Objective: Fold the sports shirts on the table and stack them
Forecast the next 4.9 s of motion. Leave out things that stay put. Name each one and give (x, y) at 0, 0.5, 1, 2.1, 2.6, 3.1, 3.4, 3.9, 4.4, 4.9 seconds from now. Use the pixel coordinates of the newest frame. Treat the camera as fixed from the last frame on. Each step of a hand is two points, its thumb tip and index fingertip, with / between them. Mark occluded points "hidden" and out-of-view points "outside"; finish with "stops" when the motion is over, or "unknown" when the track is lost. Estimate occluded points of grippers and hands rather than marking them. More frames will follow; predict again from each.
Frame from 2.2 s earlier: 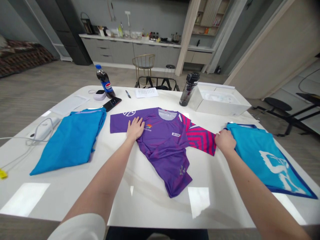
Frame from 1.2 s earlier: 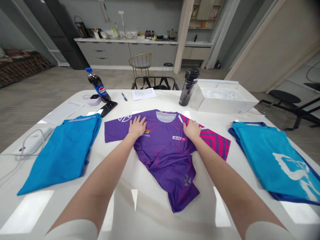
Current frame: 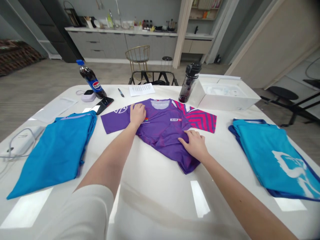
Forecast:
purple sports shirt with pink striped sleeve: (163, 130) (163, 134) (161, 157) (164, 167) (164, 166) (163, 160) (163, 157) (162, 162) (165, 160) (170, 160)
left hand: (147, 109)/(148, 108) (171, 145)/(172, 127) (137, 194)/(149, 193) (129, 215)/(124, 207) (151, 194)/(150, 174) (153, 158)/(151, 144) (149, 153)/(145, 140) (134, 123)/(131, 117) (157, 125)/(155, 118) (181, 113)/(181, 109)
right hand: (179, 137)/(184, 132) (184, 157)/(181, 155) (174, 196)/(173, 185) (207, 204)/(209, 198) (193, 194)/(191, 175) (180, 163)/(179, 149) (180, 157)/(182, 144) (183, 132)/(185, 125) (199, 121)/(202, 117) (201, 121)/(208, 117)

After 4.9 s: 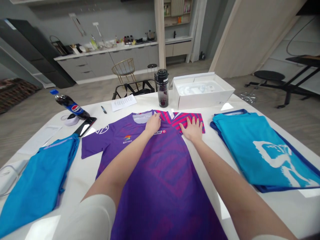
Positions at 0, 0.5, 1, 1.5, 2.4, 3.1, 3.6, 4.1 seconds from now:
purple sports shirt with pink striped sleeve: (156, 170) (157, 164) (157, 163) (143, 168) (136, 168) (139, 163) stops
left hand: (159, 119)/(160, 115) (159, 112)/(159, 110) (159, 111)/(160, 111) (136, 110)/(137, 109) (118, 137)/(119, 138) (121, 129)/(124, 127) (117, 127)/(114, 123) (125, 132)/(122, 132)
right hand: (181, 123)/(189, 118) (193, 117)/(194, 115) (197, 114)/(199, 115) (128, 123)/(131, 127) (145, 112)/(146, 112) (149, 110)/(151, 109) (153, 112)/(154, 109) (153, 113)/(155, 114)

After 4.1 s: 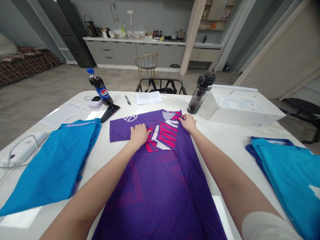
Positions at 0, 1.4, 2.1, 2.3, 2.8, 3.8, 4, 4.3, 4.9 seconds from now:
purple sports shirt with pink striped sleeve: (158, 167) (159, 172) (162, 182) (160, 186) (160, 202) (156, 179) (156, 176) (154, 171) (155, 167)
left hand: (150, 130)/(145, 129) (159, 135)/(156, 126) (177, 164)/(179, 162) (178, 171)/(181, 168) (183, 175)/(187, 173) (156, 150)/(158, 141) (154, 127)/(153, 122) (149, 123)/(147, 120) (139, 120)/(139, 118)
right hand: (180, 117)/(181, 118) (187, 153)/(183, 145) (195, 195)/(200, 191) (195, 239)/(205, 233) outside (191, 185)/(192, 187) (188, 142)/(186, 140) (185, 116)/(182, 109) (185, 113)/(185, 111)

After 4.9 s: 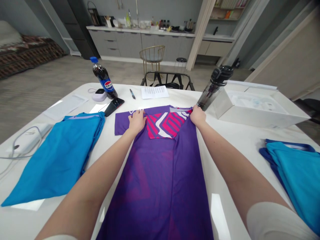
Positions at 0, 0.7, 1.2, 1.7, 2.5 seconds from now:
purple sports shirt with pink striped sleeve: (160, 165) (158, 163) (161, 166) (167, 168) (168, 164)
left hand: (145, 116)/(144, 113) (120, 116)/(118, 116) (168, 99)/(165, 93) (167, 115)/(169, 111) (161, 101)/(162, 101)
right hand: (194, 111)/(194, 108) (149, 108)/(148, 108) (165, 101)/(164, 101) (188, 129)/(191, 128) (193, 115)/(194, 117)

